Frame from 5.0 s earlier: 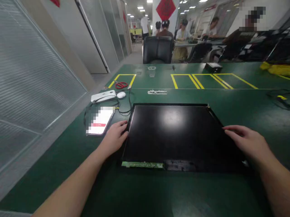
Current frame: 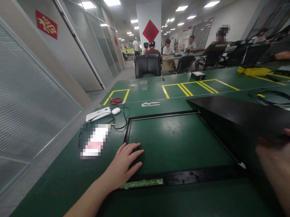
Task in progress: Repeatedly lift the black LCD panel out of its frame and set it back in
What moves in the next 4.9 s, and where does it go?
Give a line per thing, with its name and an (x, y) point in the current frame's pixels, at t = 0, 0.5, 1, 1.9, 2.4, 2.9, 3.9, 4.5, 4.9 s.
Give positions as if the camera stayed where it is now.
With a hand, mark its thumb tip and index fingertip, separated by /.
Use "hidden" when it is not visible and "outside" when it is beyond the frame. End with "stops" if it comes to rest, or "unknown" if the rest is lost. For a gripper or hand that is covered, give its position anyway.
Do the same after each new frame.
black LCD panel: hidden hidden (247, 114) (247, 113) (232, 113) (216, 113) (158, 134) (160, 134) (164, 136)
left hand: (137, 161)/(144, 152) (136, 161)/(144, 151) (137, 161)/(144, 152) (137, 160)/(144, 151) (137, 160)/(144, 151) (126, 142)/(128, 133) (101, 143)/(107, 128) (113, 143)/(116, 129) (120, 143)/(123, 132)

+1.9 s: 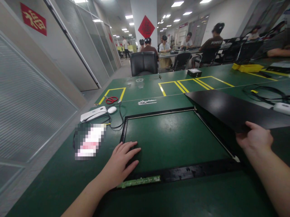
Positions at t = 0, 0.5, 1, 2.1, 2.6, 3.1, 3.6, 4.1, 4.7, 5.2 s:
black LCD panel: (241, 109) (227, 109) (212, 109) (154, 132) (155, 132) (160, 133) (162, 134) (163, 134) (164, 135) (165, 136)
left hand: (134, 159)/(141, 150) (134, 159)/(141, 150) (122, 141)/(124, 132) (94, 143)/(101, 128) (106, 143)/(111, 129) (114, 143)/(118, 131) (118, 145)/(121, 132) (120, 145)/(123, 132) (121, 147)/(123, 135) (122, 150)/(122, 140)

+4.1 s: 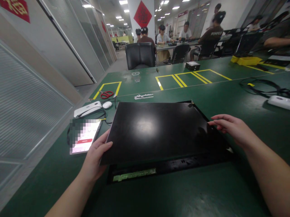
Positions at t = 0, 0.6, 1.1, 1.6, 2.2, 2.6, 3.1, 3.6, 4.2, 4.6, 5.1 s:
left hand: (116, 140)/(119, 127) (117, 142)/(119, 130) (119, 145)/(119, 135) (121, 145)/(119, 136) (121, 138)/(119, 130) (121, 137)/(118, 129) (120, 139)/(119, 132) (122, 142)/(121, 136) (121, 142)/(121, 136) (122, 143)/(122, 136) (123, 145)/(124, 137)
right hand: (212, 120)/(211, 120) (208, 123)/(207, 122) (207, 125)/(206, 124) stops

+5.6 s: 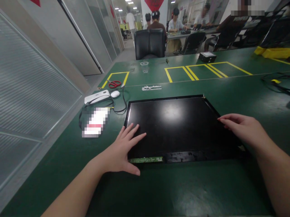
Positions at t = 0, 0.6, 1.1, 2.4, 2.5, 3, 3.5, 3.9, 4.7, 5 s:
left hand: (141, 176)/(145, 134) (140, 170)/(146, 138) (140, 170)/(147, 139) (126, 127)/(129, 122) (126, 127)/(128, 121) (126, 129)/(128, 121) (127, 129)/(127, 122) stops

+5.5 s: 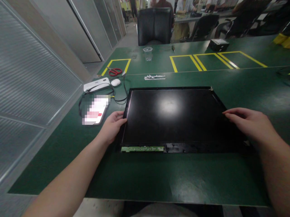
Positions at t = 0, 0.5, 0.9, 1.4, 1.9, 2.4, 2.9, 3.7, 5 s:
black LCD panel: (176, 114) (176, 114) (176, 114) (176, 114) (176, 114) (175, 114) (175, 113) (174, 113) (175, 108)
left hand: (129, 120)/(127, 114) (130, 119)/(127, 114) (131, 119)/(127, 114) (133, 121)/(128, 114) (134, 121)/(128, 114) (131, 119)/(127, 114) (129, 116)/(126, 110) (131, 118)/(130, 110) (126, 118)/(125, 103)

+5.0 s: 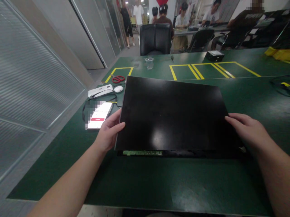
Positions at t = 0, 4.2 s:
black LCD panel: (175, 115) (196, 98)
left hand: (129, 124)/(128, 109) (122, 118)/(119, 106)
right hand: (224, 118)/(225, 118) (264, 124)/(272, 116)

